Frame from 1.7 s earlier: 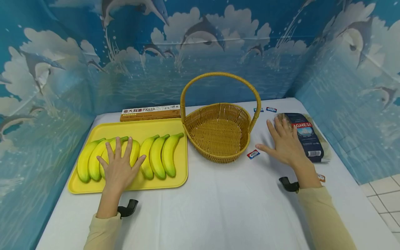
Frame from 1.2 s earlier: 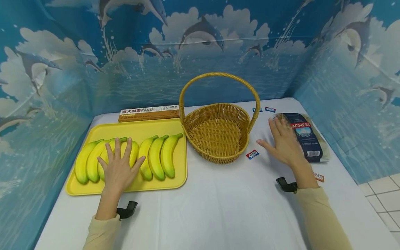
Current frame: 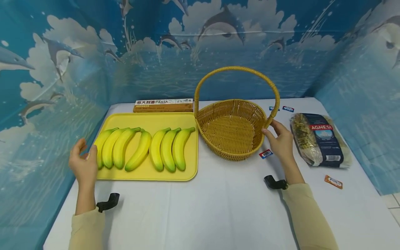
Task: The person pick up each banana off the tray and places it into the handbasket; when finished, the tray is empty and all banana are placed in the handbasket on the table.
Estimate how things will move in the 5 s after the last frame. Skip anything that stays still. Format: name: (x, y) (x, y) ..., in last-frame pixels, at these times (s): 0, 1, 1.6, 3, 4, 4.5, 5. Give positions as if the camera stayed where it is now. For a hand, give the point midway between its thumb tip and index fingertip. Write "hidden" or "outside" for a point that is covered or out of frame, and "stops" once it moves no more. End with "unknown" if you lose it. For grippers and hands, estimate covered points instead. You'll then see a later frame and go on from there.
yellow banana: (99, 143) (100, 144) (97, 139) (221, 115) (219, 119) stops
left hand: (97, 141) (101, 151) (98, 147) (223, 118) (221, 118) (223, 120) (154, 128)

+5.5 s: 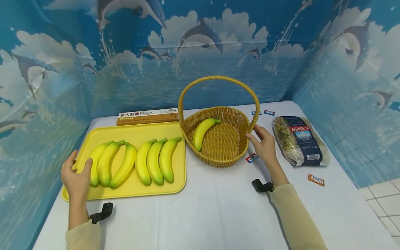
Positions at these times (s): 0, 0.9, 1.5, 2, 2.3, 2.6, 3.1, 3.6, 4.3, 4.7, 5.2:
yellow banana: (95, 159) (95, 159) (87, 160) (108, 142) (146, 139) (193, 131) (213, 129) (212, 130) (212, 131) (212, 133) (210, 136)
left hand: (89, 154) (94, 161) (88, 164) (111, 148) (150, 141) (196, 132) (218, 129) (217, 131) (217, 136) (217, 130) (209, 140)

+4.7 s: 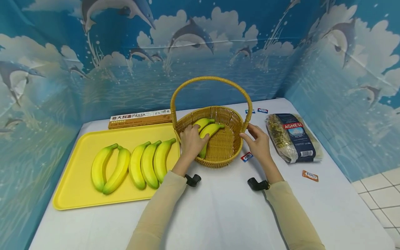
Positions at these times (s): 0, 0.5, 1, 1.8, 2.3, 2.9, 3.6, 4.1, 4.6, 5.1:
yellow banana: (98, 167) (98, 167) (98, 167) (98, 167) (99, 161) (103, 147) (197, 127) (216, 127) (216, 131) (217, 134)
left hand: (211, 130) (203, 140) (119, 144) (102, 155) (102, 162) (107, 147) (203, 124) (223, 126) (223, 130) (225, 131)

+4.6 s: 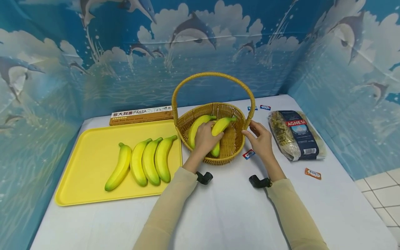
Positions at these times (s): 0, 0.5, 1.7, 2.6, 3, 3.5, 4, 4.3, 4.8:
yellow banana: (218, 129) (220, 132) (221, 138) stops
yellow banana: (122, 168) (122, 168) (122, 168) (122, 166) (119, 161) (132, 145) (191, 133) (216, 129) (229, 133)
left hand: (225, 127) (227, 129) (118, 147) (127, 165) (124, 162) (138, 147) (195, 139) (221, 134) (233, 136)

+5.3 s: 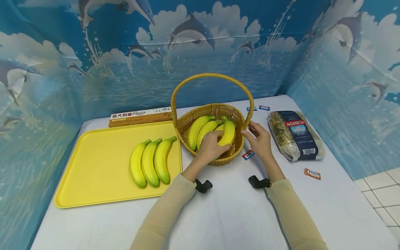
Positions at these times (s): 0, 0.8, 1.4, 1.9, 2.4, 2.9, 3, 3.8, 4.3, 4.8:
yellow banana: (136, 163) (136, 163) (136, 163) (136, 163) (136, 161) (131, 155) (135, 153) (198, 116) stops
left hand: (233, 138) (209, 142) (135, 145) (136, 150) (140, 156) (137, 151) (141, 148) (203, 117) stops

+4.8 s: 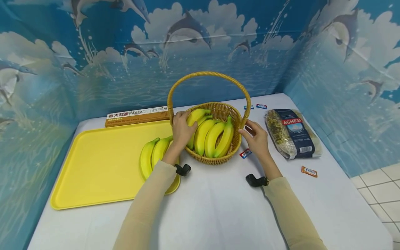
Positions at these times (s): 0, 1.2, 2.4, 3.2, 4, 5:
yellow banana: (146, 158) (146, 158) (141, 157) (199, 120) (202, 124) (199, 130)
left hand: (200, 116) (141, 147) (146, 152) (205, 119) (209, 123) (167, 135)

